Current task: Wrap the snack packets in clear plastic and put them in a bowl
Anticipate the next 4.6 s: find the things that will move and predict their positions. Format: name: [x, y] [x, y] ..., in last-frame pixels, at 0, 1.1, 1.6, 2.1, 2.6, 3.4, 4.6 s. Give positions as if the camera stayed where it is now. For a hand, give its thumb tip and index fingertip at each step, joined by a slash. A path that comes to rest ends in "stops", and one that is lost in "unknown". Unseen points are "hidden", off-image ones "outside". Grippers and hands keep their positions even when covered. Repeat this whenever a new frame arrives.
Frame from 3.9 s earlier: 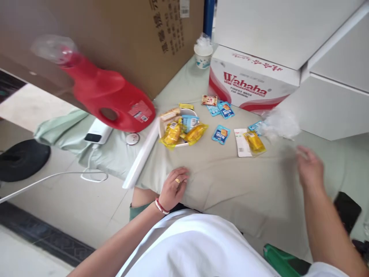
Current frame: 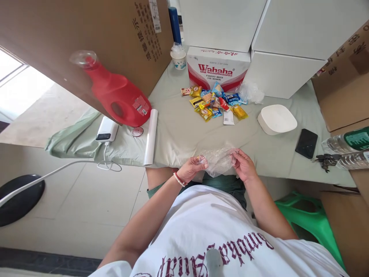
clear plastic sheet: [218, 161] [210, 134] [213, 135] [213, 135] [213, 134] [210, 133] [217, 144]
left hand: [209, 166]/[206, 165] [191, 130]/[190, 135] [193, 133]/[193, 136] [193, 133]/[193, 136] [193, 133]/[193, 134] [192, 133]/[189, 134] [196, 140]/[194, 137]
right hand: [233, 152]/[232, 151] [250, 161]/[250, 153] [251, 161]/[250, 152] [251, 161]/[251, 152] [251, 162]/[251, 152] [249, 162]/[251, 153] [247, 144]/[246, 143]

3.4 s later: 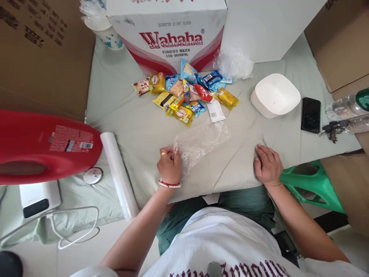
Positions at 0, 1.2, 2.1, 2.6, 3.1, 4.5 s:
red and white snack packet: [202, 93] [202, 93] [202, 93] [202, 93] [202, 93] [199, 160]
clear plastic sheet: [201, 143] [215, 158] [208, 160] [210, 163] [204, 160] [206, 160]
left hand: [176, 149]/[172, 152] [184, 160]/[181, 154] [176, 154]/[176, 153] [169, 147]/[167, 143] [197, 164]/[196, 153] [193, 167]/[191, 151]
right hand: [256, 159]/[254, 148] [252, 145]/[250, 143] [230, 170]/[222, 170] [221, 180]/[215, 178] [222, 175]/[208, 170] [204, 165]/[195, 151]

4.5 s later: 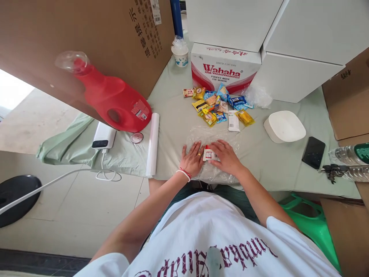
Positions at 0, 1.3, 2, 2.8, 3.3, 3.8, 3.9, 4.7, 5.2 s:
red and white snack packet: [209, 154] [212, 154] [212, 154] [208, 153] [212, 152] [215, 152] [216, 152] [220, 142] [276, 128]
clear plastic sheet: [214, 155] [215, 153] [217, 154] [202, 152] [221, 159] [220, 156] [221, 158] [220, 142] [276, 128]
left hand: [203, 157]/[206, 145] [191, 144]/[190, 141] [199, 141]/[199, 142] [194, 144]/[194, 142] [213, 154]/[217, 156] [213, 170]/[222, 157] [214, 170]/[223, 158] [184, 160]/[187, 156] [184, 162]/[187, 158]
right hand: [212, 159]/[209, 146] [229, 143]/[227, 135] [218, 135]/[219, 139] [213, 161]/[204, 158] [212, 165]/[205, 162] [233, 161]/[234, 158] [232, 157]/[231, 156] [221, 146]/[219, 139] [279, 120]/[282, 121]

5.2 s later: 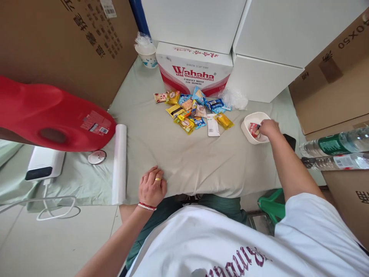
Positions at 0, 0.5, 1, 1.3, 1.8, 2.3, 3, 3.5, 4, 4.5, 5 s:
clear plastic sheet: hidden hidden [224, 151] [204, 171] [201, 172] [193, 163] [179, 172] [187, 175] [197, 167] stops
left hand: [162, 178]/[165, 172] [162, 178]/[165, 172] [163, 176]/[164, 174] [204, 188]/[194, 168] [185, 175]/[181, 173] [177, 163]/[174, 169] [154, 167]/[150, 176] [186, 175]/[177, 164] unknown
right hand: [256, 121]/[260, 122] [221, 85]/[223, 89] [234, 137]/[239, 137] [214, 162]/[218, 163] [226, 153]/[231, 155] [200, 180]/[200, 174] [253, 120]/[251, 121] [196, 169]/[197, 158] [203, 160]/[205, 162] [211, 158]/[212, 163] [210, 157]/[210, 158]

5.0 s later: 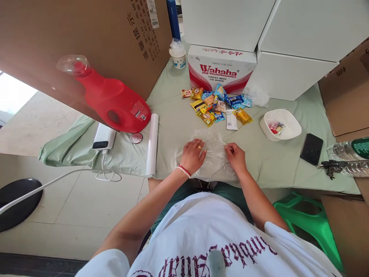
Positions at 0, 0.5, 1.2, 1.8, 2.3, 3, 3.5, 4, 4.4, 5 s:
light blue snack packet: [220, 92] [220, 92] [220, 92] [220, 92] [218, 87] [216, 131] [209, 151] stops
clear plastic sheet: [212, 154] [221, 154] [218, 154] [211, 157] [211, 157] [211, 157] [211, 157] [211, 157] [211, 157] [208, 157]
left hand: [202, 152]/[204, 145] [199, 154]/[197, 144] [202, 151]/[199, 139] [195, 151]/[194, 138] [195, 151]/[194, 138] [195, 150]/[193, 138] [195, 150]/[191, 137] [194, 150]/[190, 137] [188, 154]/[195, 147] [181, 172]/[195, 158]
right hand: [227, 146]/[226, 148] [245, 145]/[248, 143] [238, 150]/[234, 143] [220, 113]/[221, 105] [217, 88]/[226, 87] [222, 133]/[223, 131] [211, 155]/[208, 143] [207, 153]/[208, 143] [217, 180]/[214, 167] [227, 158]/[222, 157]

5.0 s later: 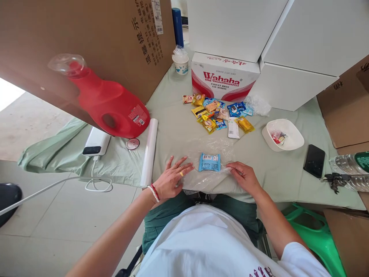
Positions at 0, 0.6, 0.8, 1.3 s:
clear plastic sheet: [209, 166] [208, 159] [210, 158] [213, 156]
left hand: [180, 182]/[195, 167] [185, 158]/[186, 162] [185, 157]/[186, 160] [188, 158]/[182, 150]
right hand: [230, 169]/[225, 168] [231, 161]/[230, 163] [229, 151]/[226, 144] [208, 139]/[206, 141]

